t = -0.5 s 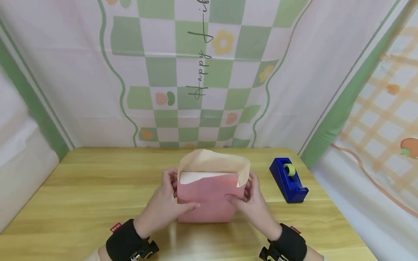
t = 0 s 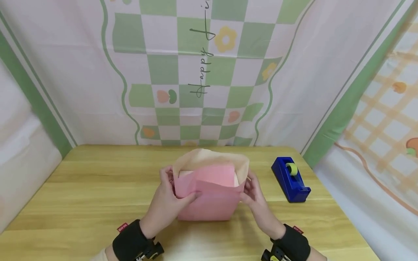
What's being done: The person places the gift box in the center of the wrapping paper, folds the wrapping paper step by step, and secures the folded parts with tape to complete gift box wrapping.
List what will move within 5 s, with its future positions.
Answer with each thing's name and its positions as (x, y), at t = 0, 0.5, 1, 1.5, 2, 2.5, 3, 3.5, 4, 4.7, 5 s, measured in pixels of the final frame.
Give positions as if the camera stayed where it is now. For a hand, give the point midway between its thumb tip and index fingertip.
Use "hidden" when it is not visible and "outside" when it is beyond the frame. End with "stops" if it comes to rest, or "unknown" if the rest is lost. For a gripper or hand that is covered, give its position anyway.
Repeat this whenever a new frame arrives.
left hand: (195, 184) (198, 194) (194, 193) (197, 187) (193, 181) (193, 180) (198, 182) (210, 188) (212, 194) stops

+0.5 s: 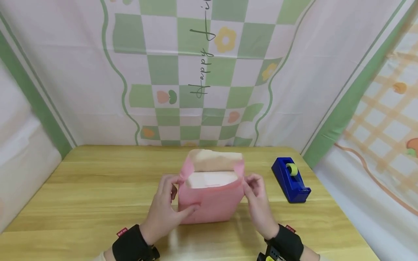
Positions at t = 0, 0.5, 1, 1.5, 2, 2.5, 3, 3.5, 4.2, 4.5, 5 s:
left hand: (198, 194) (195, 194) (198, 188) (193, 181) (193, 181) (198, 183) (211, 189) (212, 195) (210, 196) stops
right hand: (252, 180) (246, 183) (241, 180) (242, 176) (242, 175) (241, 173) (241, 174) (241, 173) (242, 174) (243, 174) (243, 177)

